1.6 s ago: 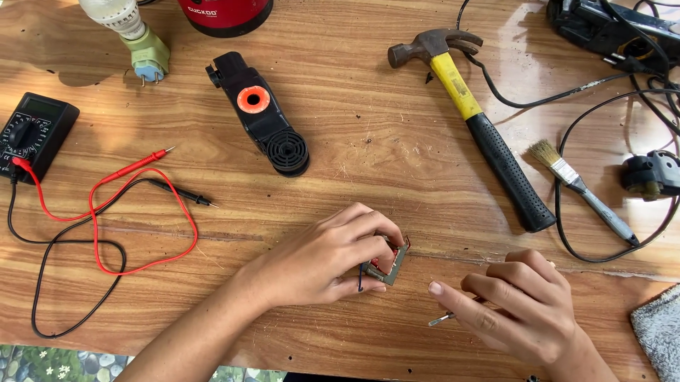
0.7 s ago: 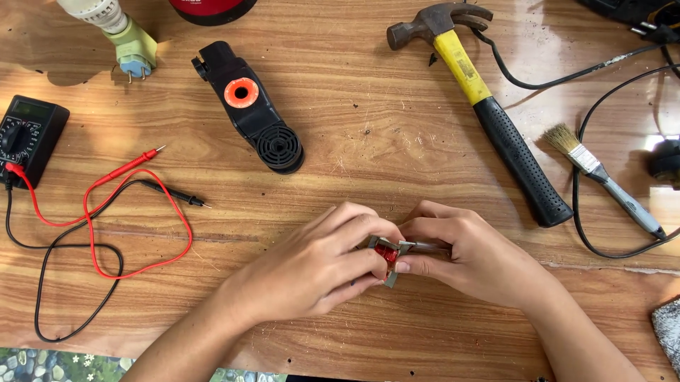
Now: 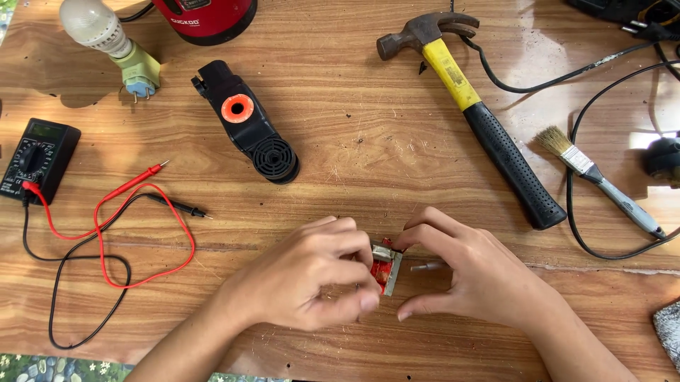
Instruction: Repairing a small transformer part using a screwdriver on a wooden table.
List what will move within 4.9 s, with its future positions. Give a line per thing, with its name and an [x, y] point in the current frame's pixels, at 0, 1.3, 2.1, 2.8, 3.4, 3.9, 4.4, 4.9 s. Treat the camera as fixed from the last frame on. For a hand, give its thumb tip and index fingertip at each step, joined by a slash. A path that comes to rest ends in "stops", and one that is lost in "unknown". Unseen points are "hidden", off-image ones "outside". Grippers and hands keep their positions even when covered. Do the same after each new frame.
small transformer with red coil: [384, 268] [397, 268] [383, 280] [387, 261] [389, 263] [389, 258] [390, 254] [401, 262]
thin metal screwdriver: [433, 266] [418, 282] [414, 304] [428, 277] [433, 276] [438, 271] [429, 257] [432, 260]
left hand: [377, 300]/[370, 296] [390, 280]/[371, 285] [376, 265]/[366, 260] [384, 296]/[384, 278] [390, 312]/[389, 296] [385, 299]/[385, 297] [402, 310]/[389, 292] [389, 301]/[388, 242]
right hand: [395, 313]/[397, 251] [379, 301]/[400, 250] [389, 297]/[397, 261] [397, 283]/[397, 239] [396, 281]/[400, 234] [399, 284]/[396, 231] [401, 276]/[401, 225] [405, 284]/[413, 241]

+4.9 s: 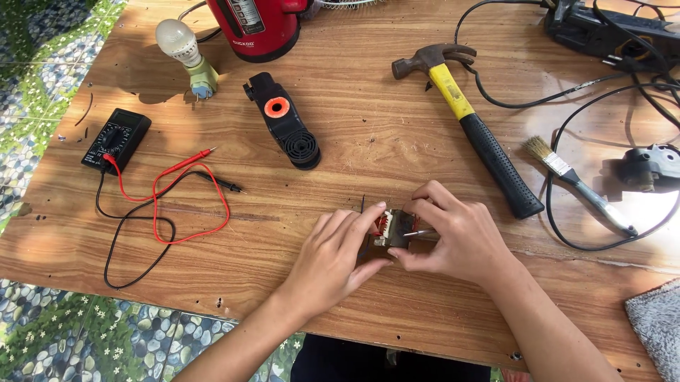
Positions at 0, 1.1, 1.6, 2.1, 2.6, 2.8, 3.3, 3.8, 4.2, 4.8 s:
small transformer with red coil: [394, 228] [374, 227] [372, 226] [371, 226] [374, 226] [377, 227] [371, 232] [369, 231] [370, 232] [361, 231]
thin metal screwdriver: [422, 232] [421, 247] [414, 261] [421, 247] [419, 235] [415, 244] [397, 266] [394, 267] [397, 267] [419, 246]
left hand: [382, 259]/[382, 201] [374, 256]/[371, 206] [372, 256]/[367, 204] [370, 254]/[366, 204] [387, 267]/[371, 207] [386, 258]/[377, 207] [377, 258]/[372, 213] stops
right hand: [399, 253]/[407, 215] [400, 243]/[404, 236] [397, 246]/[407, 249] [397, 251]/[405, 242] [397, 249]/[400, 240] [401, 249]/[401, 243] [393, 244]/[406, 257] [390, 248]/[406, 257] [391, 248]/[407, 258] [399, 244]/[407, 233]

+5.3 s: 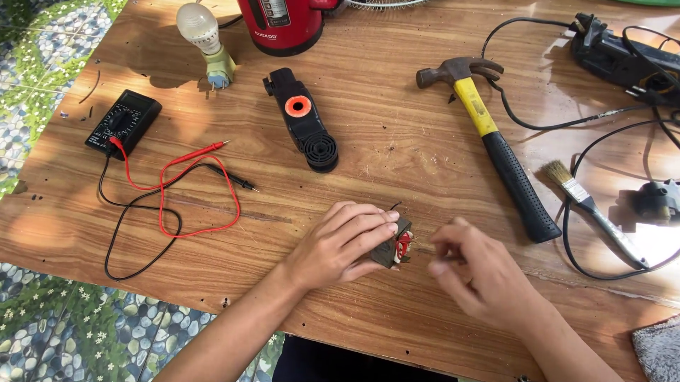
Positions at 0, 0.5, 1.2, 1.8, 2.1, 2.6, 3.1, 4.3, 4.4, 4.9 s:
small transformer with red coil: [392, 244] [400, 241] [384, 257] stops
thin metal screwdriver: [450, 258] [445, 297] [460, 260] [439, 258] [428, 261] [429, 264] [425, 258] [434, 264] [425, 270] [447, 243]
left hand: [391, 267]/[392, 227] [407, 274]/[401, 222] [387, 286]/[387, 226] [378, 282]/[383, 238] [380, 283]/[384, 238] [379, 286]/[384, 239] [376, 290]/[383, 239] [385, 291]/[378, 244] [385, 293]/[377, 245] [380, 289]/[377, 242]
right hand: [436, 260]/[437, 248] [429, 255]/[422, 257] [458, 264]/[456, 261] [461, 256]/[441, 253] [441, 258]/[437, 259] [437, 253]/[436, 256] [425, 264]/[431, 261] [430, 271]/[450, 267] [425, 271]/[445, 270] [448, 254]/[447, 239]

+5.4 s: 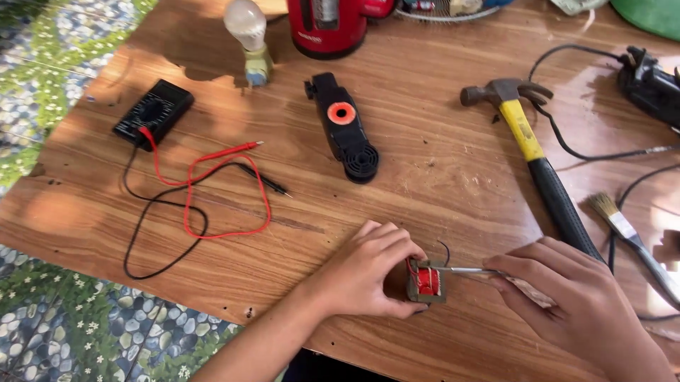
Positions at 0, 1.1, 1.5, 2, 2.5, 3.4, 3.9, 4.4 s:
small transformer with red coil: [426, 281] [429, 278] [429, 277] [426, 278] [427, 270] stops
thin metal screwdriver: [499, 275] [487, 301] [476, 286] [473, 278] [477, 286] [472, 287] [471, 290] [483, 285]
left hand: [419, 311]/[418, 265] [428, 300]/[418, 260] [432, 298]/[417, 258] [430, 303]/[419, 257] [434, 305]/[428, 247] [425, 262]/[422, 260] [423, 244]/[416, 249] [439, 311]/[430, 240]
right hand: [491, 283]/[487, 267] [495, 291]/[488, 287] [483, 288]/[476, 272] [480, 280]/[474, 266] [482, 286]/[476, 270] [478, 288]/[475, 278] [478, 294]/[477, 279] [489, 286]/[487, 272]

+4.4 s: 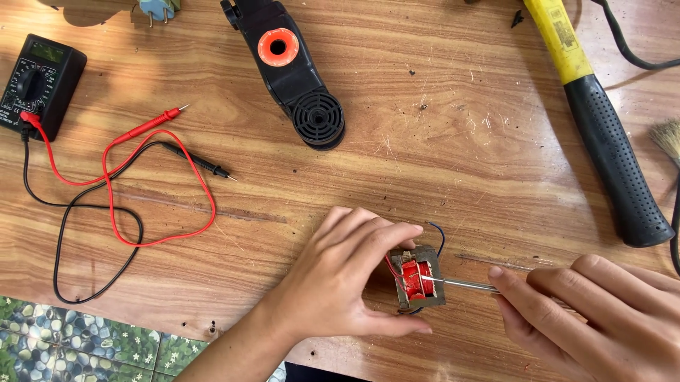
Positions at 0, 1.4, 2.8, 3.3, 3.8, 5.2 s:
thin metal screwdriver: [493, 289] [446, 295] hidden [471, 269] [478, 264] [476, 281]
left hand: [430, 332]/[416, 233] [433, 321]/[423, 245] [434, 326]/[427, 237] [433, 318]/[422, 238] [433, 314]/[425, 240] [421, 324]/[421, 233]
right hand: [502, 290]/[499, 270] [461, 275]/[494, 304] [462, 309]/[490, 334] [479, 266]/[484, 269] [482, 268]/[484, 264] [461, 289]/[477, 278]

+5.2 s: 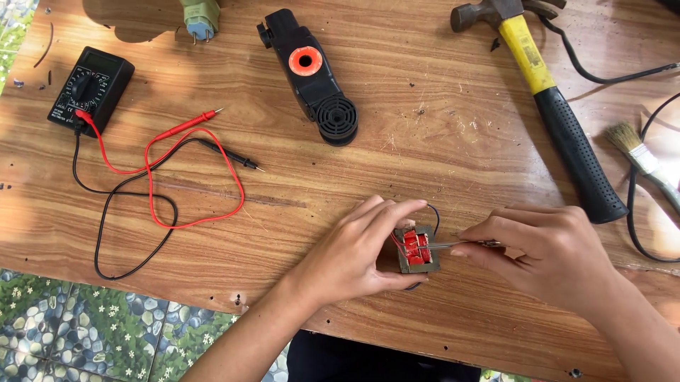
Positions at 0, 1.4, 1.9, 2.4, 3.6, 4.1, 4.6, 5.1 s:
small transformer with red coil: [415, 249] [419, 251] [421, 249] [422, 248] [422, 248] [426, 251] [428, 248] [430, 247]
thin metal screwdriver: [467, 244] [477, 251] [488, 246] [476, 233] [469, 242] [484, 251] [471, 238] [481, 246]
left hand: [424, 283]/[423, 204] [430, 287]/[415, 233] [430, 282]/[416, 223] [429, 281]/[405, 191] [432, 279]/[411, 193] [438, 287]/[411, 197] [420, 261]/[415, 206] [425, 245]/[429, 222]
right hand: [456, 251]/[468, 243] [472, 259]/[485, 253] [476, 254]/[497, 245] [466, 240]/[484, 230] [458, 247]/[480, 236] [473, 259]/[493, 237] [462, 244]/[485, 238] [467, 252]/[491, 242]

